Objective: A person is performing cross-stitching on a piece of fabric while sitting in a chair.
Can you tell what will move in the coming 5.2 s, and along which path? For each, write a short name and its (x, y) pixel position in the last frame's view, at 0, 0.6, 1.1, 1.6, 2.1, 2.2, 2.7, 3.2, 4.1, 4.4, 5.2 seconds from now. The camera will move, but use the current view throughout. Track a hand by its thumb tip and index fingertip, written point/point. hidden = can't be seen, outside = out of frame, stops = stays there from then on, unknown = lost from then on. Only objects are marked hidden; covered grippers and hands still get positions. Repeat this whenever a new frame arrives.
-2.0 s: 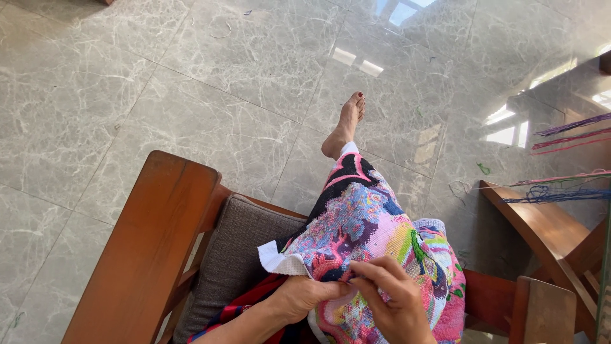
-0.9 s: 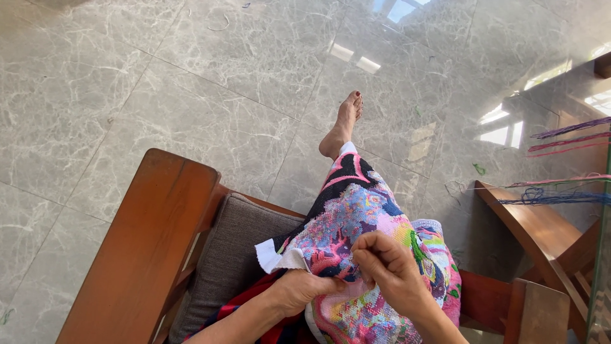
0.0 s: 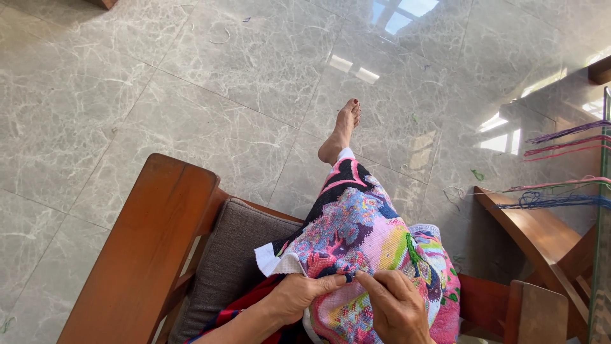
left hand: (345, 276)/(346, 271) (345, 279)/(348, 272) (347, 276)/(351, 274) (349, 277)/(354, 270) (347, 275)/(346, 262) (350, 272)/(352, 257) (351, 274)/(355, 253) (346, 280)/(351, 269) (351, 293)/(350, 285) (343, 292)/(346, 287) (339, 292)/(348, 289)
right hand: (370, 285)/(360, 273) (372, 285)/(357, 275) (368, 282)/(357, 276) (364, 282)/(357, 279) (362, 277)/(359, 278) (362, 277)/(358, 277) (364, 277)/(366, 277) (368, 278)/(363, 275) (351, 297)/(347, 284) (344, 309)/(341, 302) (360, 301)/(360, 290)

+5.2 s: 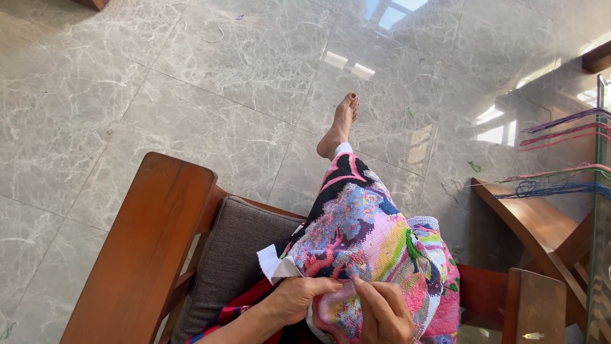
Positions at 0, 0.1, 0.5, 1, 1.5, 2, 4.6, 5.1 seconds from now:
left hand: (338, 284)/(347, 281) (341, 284)/(349, 282) (339, 283)/(346, 284) (342, 282)/(349, 280) (343, 272)/(342, 259) (342, 268)/(349, 272) (339, 285)/(342, 271) (289, 280)/(283, 267)

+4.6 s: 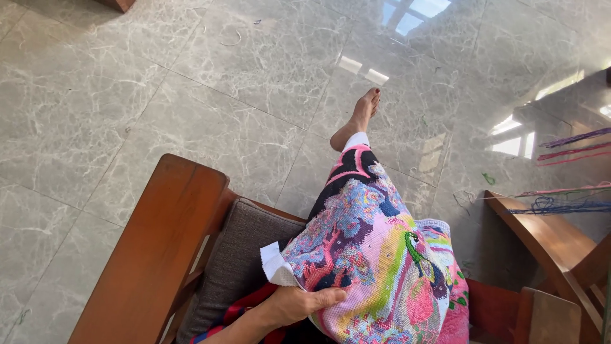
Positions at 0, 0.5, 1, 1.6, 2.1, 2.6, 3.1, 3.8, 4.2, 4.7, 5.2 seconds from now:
colorful cross-stitch fabric: (374, 253) (385, 254) (396, 255) (396, 260) (404, 277) (402, 277) (400, 276) (398, 276) stops
left hand: (345, 295)/(348, 281) (295, 286)/(289, 273) (374, 277)/(378, 278) (400, 294)/(402, 299) (395, 324)/(398, 314) (383, 318)/(391, 304) (383, 316)/(388, 307) (380, 316)/(389, 301) (383, 317)/(391, 301) (391, 308)/(404, 301) (380, 324)/(384, 314)

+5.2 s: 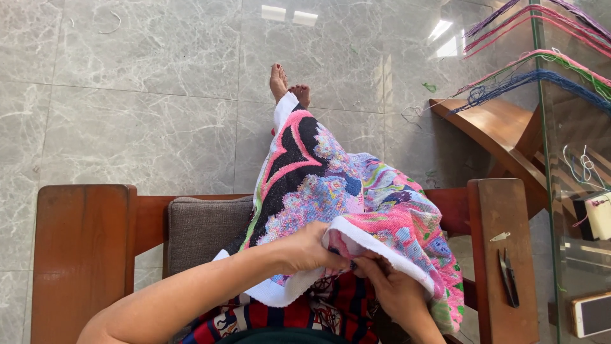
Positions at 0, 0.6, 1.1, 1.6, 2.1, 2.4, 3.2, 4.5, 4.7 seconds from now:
colorful cross-stitch fabric: (355, 212) (356, 210) (354, 208) (343, 209) (347, 211) (336, 204) stops
black thread snips: (509, 278) (509, 278) (509, 278) (509, 278) (509, 278) (509, 278) hidden (338, 274) (337, 274)
left hand: (346, 268)/(348, 257) (341, 251)/(347, 236) (334, 242)/(335, 215) (333, 263)/(328, 261) (311, 266)/(308, 277) (306, 260)/(308, 256) (302, 263)/(303, 262) (309, 256)/(310, 261) (308, 244)/(308, 248)
right hand: (360, 260)/(360, 268) (361, 259)/(370, 234) (346, 267)/(349, 247) (395, 284)/(390, 258) (372, 274)/(365, 242) (394, 328)/(395, 295) unknown

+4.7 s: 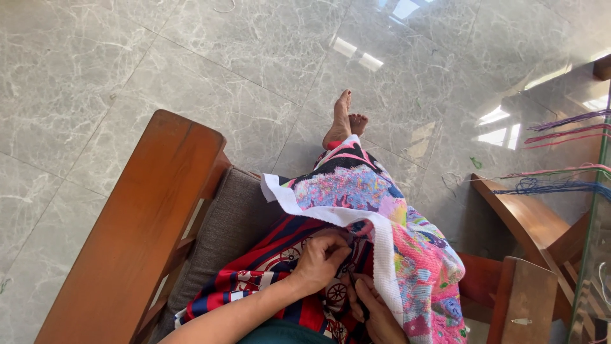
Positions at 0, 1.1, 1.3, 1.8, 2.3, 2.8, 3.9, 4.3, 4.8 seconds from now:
black thread snips: (357, 290) (357, 246) (395, 276) outside outside stops
sewing needle: hidden hidden hidden hidden (416, 313) (419, 300) (415, 313) hidden hidden
left hand: (347, 249)/(345, 252) (314, 252)/(312, 256) (280, 216)/(280, 219) (355, 240)/(358, 241) (407, 308)/(405, 316) (409, 308)/(416, 304) (409, 311)/(408, 320) (406, 336)/outside outside
right hand: (358, 279)/(348, 279) (354, 282)/(346, 278) (344, 281)/(335, 274) outside (442, 343)/(451, 334) (413, 310)/(414, 304) (427, 338)/(436, 324) outside/(438, 343) outside

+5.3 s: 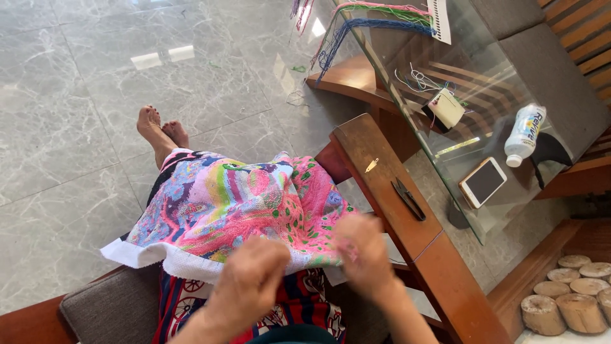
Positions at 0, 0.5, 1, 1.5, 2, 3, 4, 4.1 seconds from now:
small pale needle threader: (371, 165) (339, 203) (295, 253) (287, 256) (289, 254) (290, 253) hidden hidden
left hand: (283, 256)/(285, 257) (202, 232)/(205, 233) (282, 258)/(280, 250) (282, 255)/(278, 259) (290, 259)/(286, 257) (295, 256)/(288, 258) (400, 262)/(397, 269) (405, 271)/(400, 279)
right hand: (334, 240)/(337, 237) (362, 185)/(371, 171) (313, 246)/(309, 247) (293, 258)/(294, 254) (301, 253)/(305, 258) (303, 252)/(307, 257) (493, 298)/(500, 302) (468, 269)/(471, 271)

